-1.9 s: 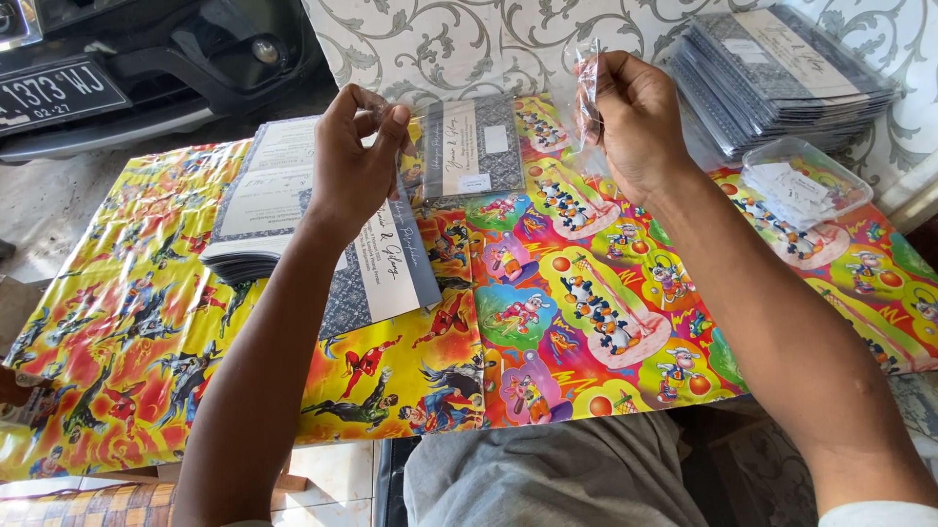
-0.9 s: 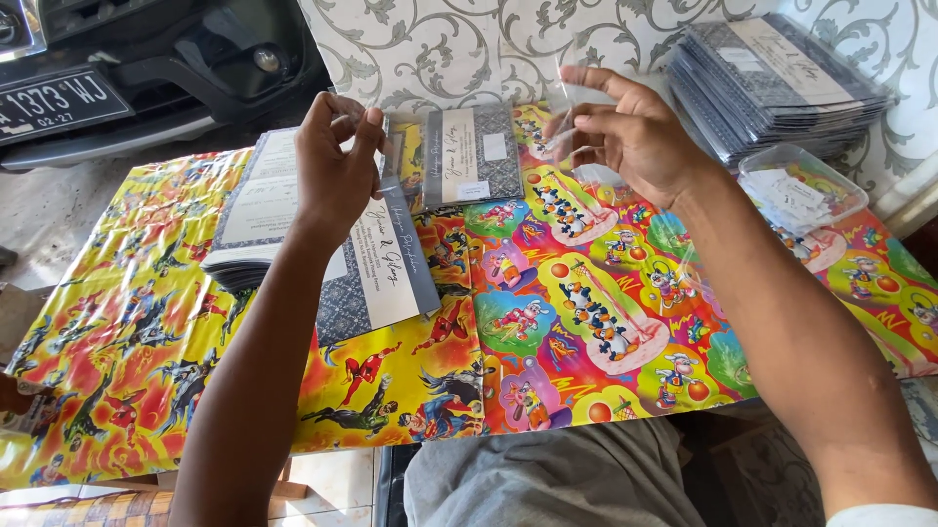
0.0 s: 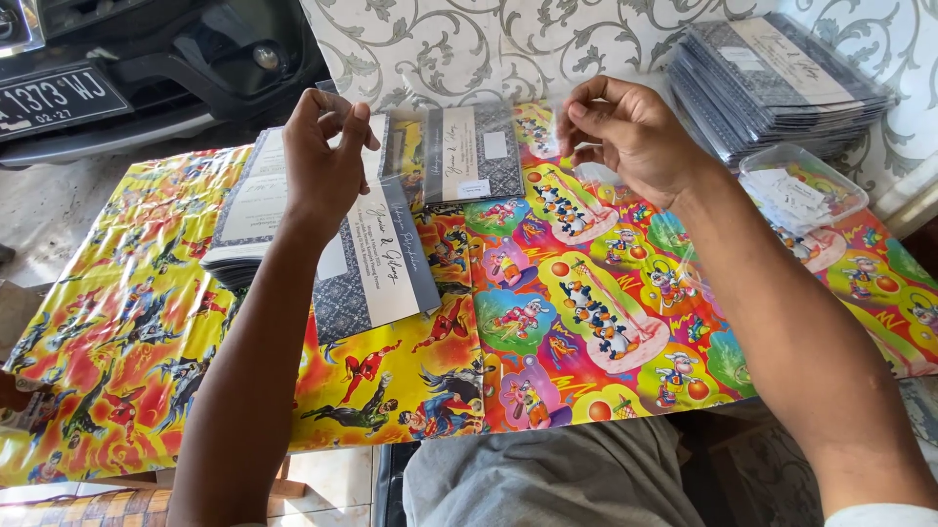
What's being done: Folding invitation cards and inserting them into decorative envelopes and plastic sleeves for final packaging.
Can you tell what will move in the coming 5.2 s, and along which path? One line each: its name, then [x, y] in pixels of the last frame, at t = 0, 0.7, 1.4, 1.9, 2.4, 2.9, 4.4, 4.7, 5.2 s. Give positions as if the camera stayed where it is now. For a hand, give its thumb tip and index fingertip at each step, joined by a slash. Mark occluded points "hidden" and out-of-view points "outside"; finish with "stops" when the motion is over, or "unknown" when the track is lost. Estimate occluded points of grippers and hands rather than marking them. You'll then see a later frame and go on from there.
clear plastic sleeve: [466, 120] [467, 118] [506, 135] [493, 160] [458, 166] [449, 182] [406, 143] [407, 145] [414, 146]
folded navy and cream invitation card: [368, 263] [368, 263] [368, 263] [368, 263] [368, 263] [368, 263] [368, 263] [368, 263] [427, 241]
left hand: [363, 106]/[350, 124] [368, 103]/[358, 109] [404, 156]/[400, 149] [447, 187]/[435, 137] [488, 187]/[446, 106] [460, 175]/[444, 133] [372, 107]/[383, 80] [368, 116]/[376, 82] [374, 122]/[372, 85]
right hand: [570, 113]/[572, 115] [555, 140]/[561, 116] [591, 87]/[601, 87] [555, 125]/[573, 112] [481, 198]/[482, 181] [505, 171]/[502, 156] [480, 227]/[473, 233] [447, 299]/[415, 269] [480, 235]/[480, 205]

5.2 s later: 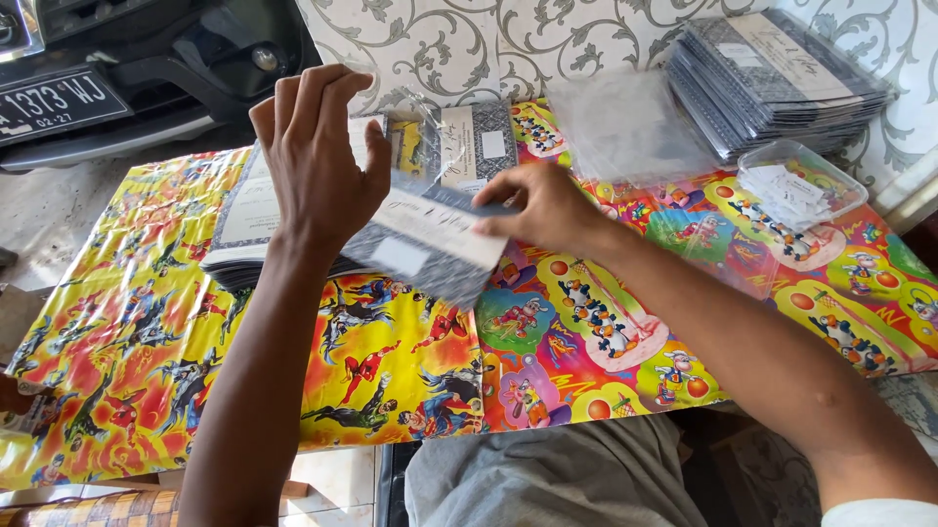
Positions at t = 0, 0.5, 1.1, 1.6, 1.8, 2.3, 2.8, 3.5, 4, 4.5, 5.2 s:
clear plastic sleeve: [410, 146] [411, 170] [390, 166] [388, 172] [393, 176] [397, 183] [403, 187] [421, 170] [361, 175] [361, 176] [370, 180]
folded navy and cream invitation card: [425, 242] [583, 72] [511, 143] [513, 153] [519, 155] [522, 159] [520, 167] [539, 138] [536, 147] [526, 149] [510, 157]
left hand: [370, 123]/[367, 86] [382, 134]/[386, 106] [399, 148]/[391, 107] [405, 156]/[406, 111] [409, 162]/[413, 115] [418, 163]/[419, 121] [433, 174]/[432, 126] [496, 246]/[420, 79] [482, 238]/[436, 95] [482, 234]/[437, 100] [498, 237]/[449, 108]
right hand: [478, 234]/[478, 205] [655, 27]/[666, 7] [571, 86]/[573, 79] [571, 93]/[573, 79] [571, 95]/[574, 82] [571, 100]/[571, 86] [565, 107]/[563, 94] [595, 88]/[600, 60] [587, 96]/[588, 73] [578, 97]/[580, 76] [566, 108]/[569, 87]

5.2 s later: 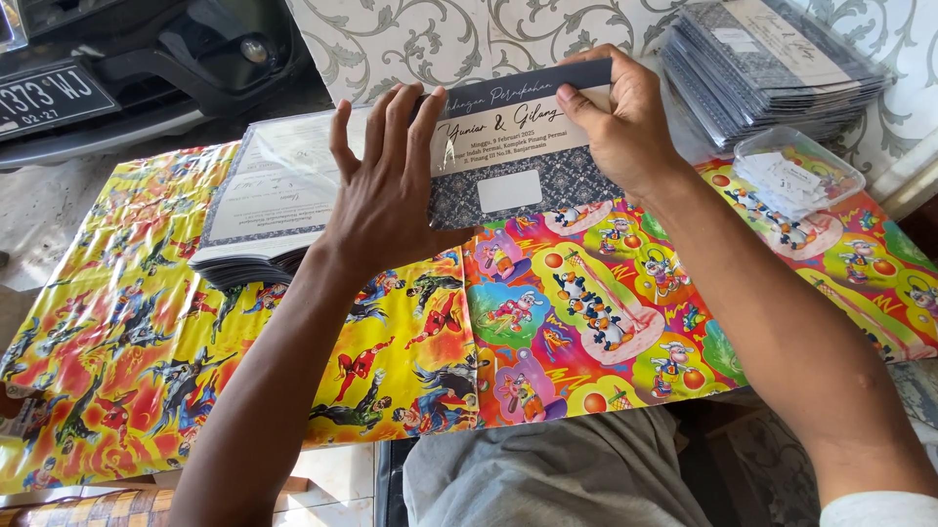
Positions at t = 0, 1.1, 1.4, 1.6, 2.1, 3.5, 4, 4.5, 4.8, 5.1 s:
clear plastic sleeve: [359, 173] [359, 175] [357, 169] [358, 165] [371, 163] [394, 174] [457, 227] [469, 239] [463, 235] [459, 235]
folded navy and cream invitation card: [501, 148] [491, 155] [471, 123] [460, 112] [430, 141] [399, 171] [457, 232] [469, 244] [463, 240] [459, 239]
left hand: [492, 230]/[438, 98] [476, 232]/[436, 99] [459, 210]/[397, 83] [458, 195]/[381, 70] [464, 202]/[393, 75] [499, 230]/[423, 95] [445, 149]/[411, 97] [431, 156]/[448, 127] [419, 156]/[440, 121] [413, 151]/[434, 124]
right hand: [559, 96]/[562, 74] [550, 105]/[551, 68] [567, 89]/[567, 43] [558, 87]/[551, 43] [533, 114]/[520, 84] [497, 169]/[476, 135] [518, 139]/[505, 119] [522, 133]/[518, 116] [550, 127]/[540, 123] [736, 124]/[742, 122]

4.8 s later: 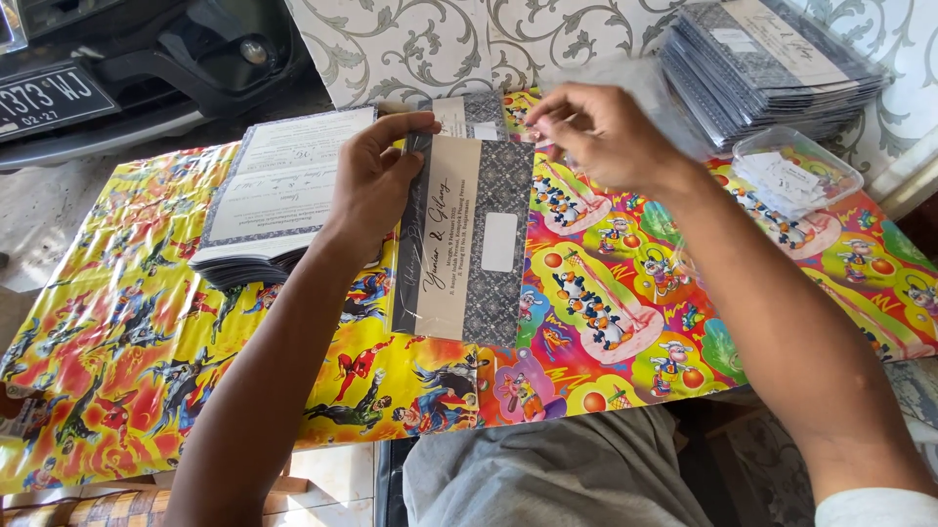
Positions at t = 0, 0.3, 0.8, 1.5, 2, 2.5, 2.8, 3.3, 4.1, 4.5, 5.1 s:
clear plastic sleeve: [462, 234] [458, 234] [460, 239] [461, 243] [468, 252] [473, 257] [473, 257] [470, 249] [470, 234] [488, 248] [521, 274]
folded navy and cream invitation card: [462, 239] [458, 238] [460, 242] [461, 247] [468, 256] [473, 262] [473, 261] [470, 253] [470, 238] [488, 252] [521, 277]
small white paper label: hidden hidden hidden [770, 114] [573, 81] [506, 140] [499, 151] [502, 183] [499, 324] [527, 330] [571, 327]
left hand: [418, 155]/[439, 120] [413, 150]/[433, 123] [424, 144]/[432, 140] [430, 146]/[440, 147] [441, 153]/[446, 159] [454, 161]/[458, 164] [455, 158]/[460, 163] [447, 147]/[449, 154] [429, 135]/[432, 142] [440, 162]/[425, 116] [449, 206]/[458, 188]
right hand: [549, 125]/[540, 122] [735, 123]/[740, 121] [764, 174]/[800, 150] [748, 113]/[788, 108] [571, 84]/[591, 73] [508, 145]/[515, 120] [502, 159]/[507, 130] [501, 153]/[508, 152] [520, 141]/[524, 91] [523, 146]/[518, 121] [529, 184]/[522, 172]

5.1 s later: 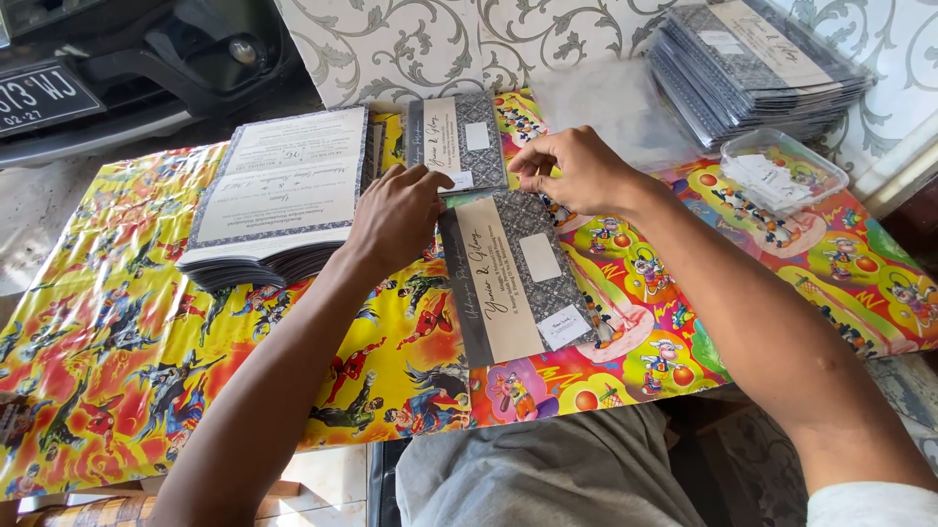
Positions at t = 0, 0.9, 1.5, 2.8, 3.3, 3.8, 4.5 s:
left hand: [440, 207]/[449, 189] [435, 204]/[448, 193] [444, 217]/[455, 192] [451, 219]/[457, 223] [450, 220]/[460, 225] [446, 220]/[457, 225] [434, 231]/[444, 233]
right hand: [520, 184]/[513, 173] [530, 198]/[519, 188] [529, 199]/[518, 197] [527, 194]/[514, 199] [535, 195]/[525, 205] [544, 194]/[533, 214] [546, 190]/[529, 211]

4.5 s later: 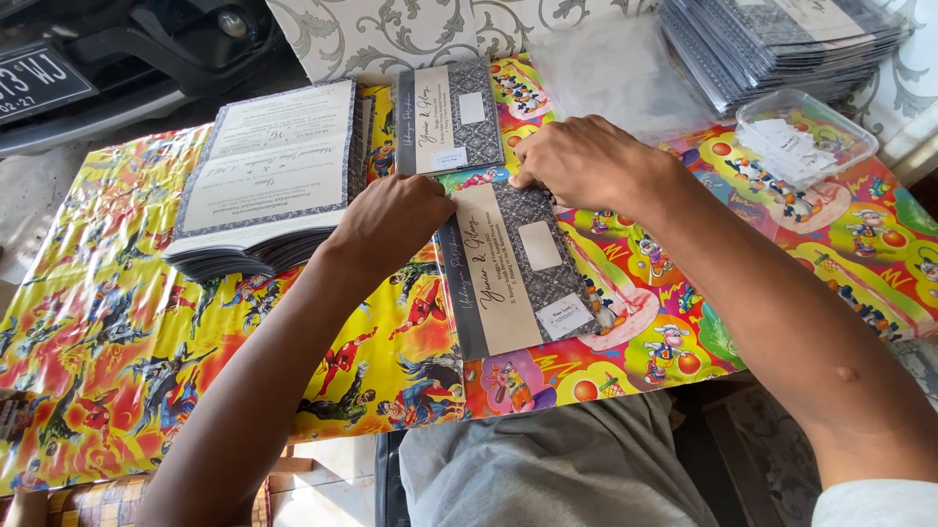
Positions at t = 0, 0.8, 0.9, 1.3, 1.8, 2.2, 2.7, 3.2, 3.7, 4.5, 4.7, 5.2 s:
left hand: [425, 214]/[436, 216] [406, 234]/[440, 226] [402, 239]/[438, 229] [396, 241]/[433, 230] [400, 244]/[431, 232] [400, 240]/[436, 227] [396, 239]/[438, 231] [399, 241]/[437, 232] [415, 240]/[439, 231] [417, 236]/[428, 235] stops
right hand: [543, 167]/[526, 190] [602, 187]/[574, 207] [590, 169]/[569, 196] [458, 190]/[462, 189] [436, 199]/[455, 193] [448, 200]/[477, 189] [493, 187]/[523, 181] [542, 182]/[570, 170] [489, 157]/[483, 159] [437, 199]/[446, 189] [435, 201]/[448, 188] [457, 203]/[491, 192]

